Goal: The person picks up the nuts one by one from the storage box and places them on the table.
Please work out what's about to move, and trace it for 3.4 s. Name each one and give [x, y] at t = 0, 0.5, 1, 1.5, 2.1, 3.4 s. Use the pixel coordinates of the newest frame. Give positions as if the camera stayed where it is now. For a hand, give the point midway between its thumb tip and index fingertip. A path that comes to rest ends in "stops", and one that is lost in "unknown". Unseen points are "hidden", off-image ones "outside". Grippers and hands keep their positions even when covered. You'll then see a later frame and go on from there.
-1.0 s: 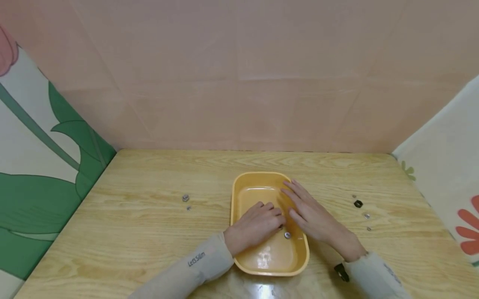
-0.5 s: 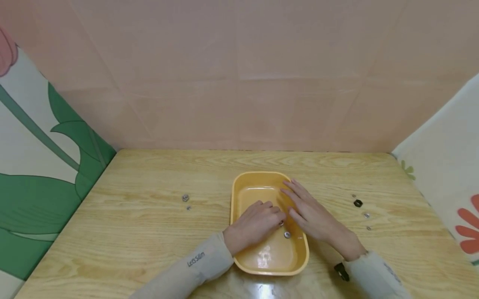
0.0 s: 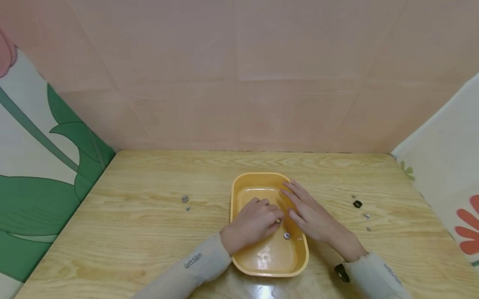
silver metal hex nut: [278, 221] [273, 218] [268, 211] [259, 201] [245, 194] [221, 185]
left hand: [290, 223] [285, 219] [280, 213] [270, 203] [256, 195] [232, 187]

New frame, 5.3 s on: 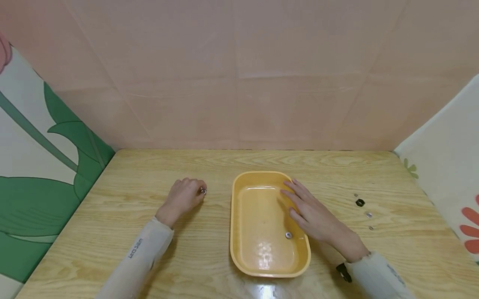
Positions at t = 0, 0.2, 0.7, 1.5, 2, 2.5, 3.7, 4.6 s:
left hand: [213, 193] [213, 194] [212, 195] [217, 188] [225, 184] [234, 184] [261, 194] [278, 203]

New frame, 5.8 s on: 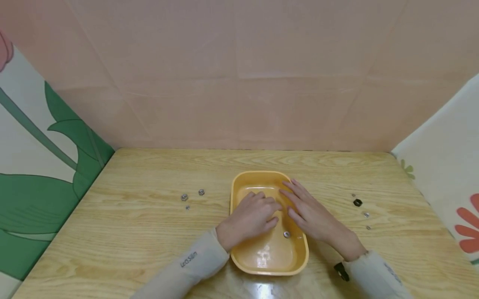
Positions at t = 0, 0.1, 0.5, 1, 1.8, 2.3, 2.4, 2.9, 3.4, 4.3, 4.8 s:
silver metal hex nut: [287, 234] [287, 234] [287, 234] [287, 234] [288, 235] [287, 235] [287, 235] [287, 235] [286, 233] [280, 226] [273, 216]
left hand: [289, 214] [290, 216] [292, 220] [294, 227] [296, 240] [295, 238] [295, 238] [294, 238] [294, 234] [291, 229] [284, 219]

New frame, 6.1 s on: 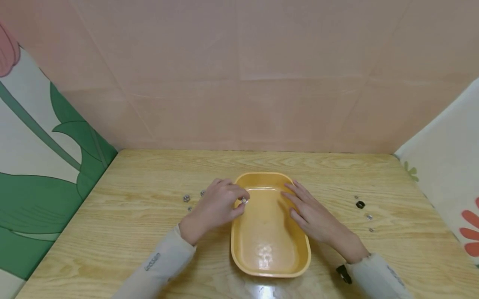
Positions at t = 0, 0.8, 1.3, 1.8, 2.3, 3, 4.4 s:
silver metal hex nut: [245, 201] [223, 196] [210, 199] [202, 202] [200, 202] [201, 203] hidden
left hand: [254, 202] [232, 197] [221, 200] [213, 204] [210, 204] [211, 204] [213, 199]

